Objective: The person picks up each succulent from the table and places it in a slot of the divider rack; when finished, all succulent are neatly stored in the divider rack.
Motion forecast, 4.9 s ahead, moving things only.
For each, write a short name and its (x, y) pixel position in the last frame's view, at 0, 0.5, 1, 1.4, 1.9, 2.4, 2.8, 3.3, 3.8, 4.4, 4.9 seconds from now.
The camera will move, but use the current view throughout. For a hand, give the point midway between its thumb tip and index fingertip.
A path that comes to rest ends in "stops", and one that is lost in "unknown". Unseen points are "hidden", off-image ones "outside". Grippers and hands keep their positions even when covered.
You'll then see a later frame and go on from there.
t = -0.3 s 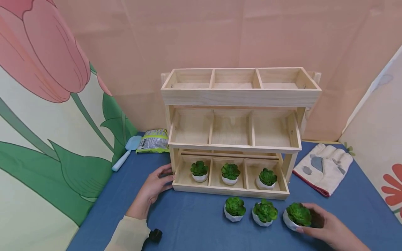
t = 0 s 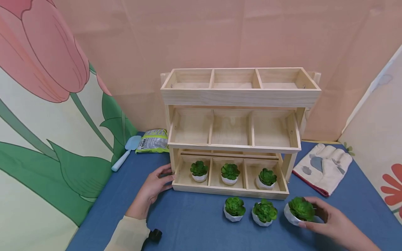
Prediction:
green succulent in white pot: (299, 211) (289, 199) (261, 180) (243, 161) (218, 133) (196, 121) (186, 126) (181, 131) stops
right hand: (296, 208) (286, 196) (259, 180) (239, 162) (214, 136) (194, 124) (183, 128) (180, 131) (183, 128) (200, 127) (227, 148)

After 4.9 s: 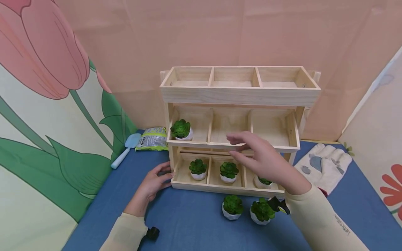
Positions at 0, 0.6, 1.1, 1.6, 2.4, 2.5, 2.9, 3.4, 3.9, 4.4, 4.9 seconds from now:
green succulent in white pot: (262, 212) (262, 212) (262, 212) (262, 212) (262, 211) (262, 211) (262, 211) (265, 207) (266, 196) (260, 180) (253, 162)
right hand: (226, 147) (256, 177) (262, 198) (260, 208) (259, 212) (259, 212) (259, 212) (261, 205) (262, 195) (256, 180) (250, 162)

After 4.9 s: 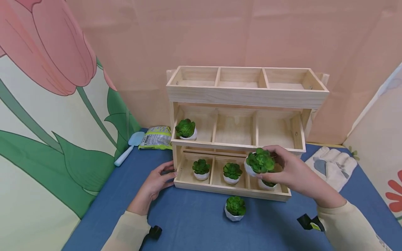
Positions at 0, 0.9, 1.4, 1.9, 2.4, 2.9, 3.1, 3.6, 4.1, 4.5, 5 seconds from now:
green succulent in white pot: (259, 163) (243, 129) (233, 126) (226, 130) (225, 130) stops
right hand: (255, 164) (239, 130) (229, 127) (223, 130) (222, 131) (220, 132) (222, 130) (235, 133) (247, 151) (249, 165) (243, 188)

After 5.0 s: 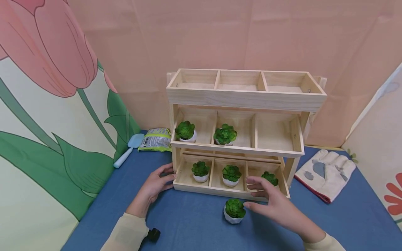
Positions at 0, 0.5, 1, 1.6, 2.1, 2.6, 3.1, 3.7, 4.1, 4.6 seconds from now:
green succulent in white pot: (234, 211) (234, 211) (234, 211) (235, 211) (235, 211) (236, 208) (241, 196) (259, 170) (271, 151) (277, 140)
right hand: (242, 189) (235, 206) (231, 207) (229, 210) (230, 212) (230, 210) (236, 196) (253, 170) (266, 151) (273, 141)

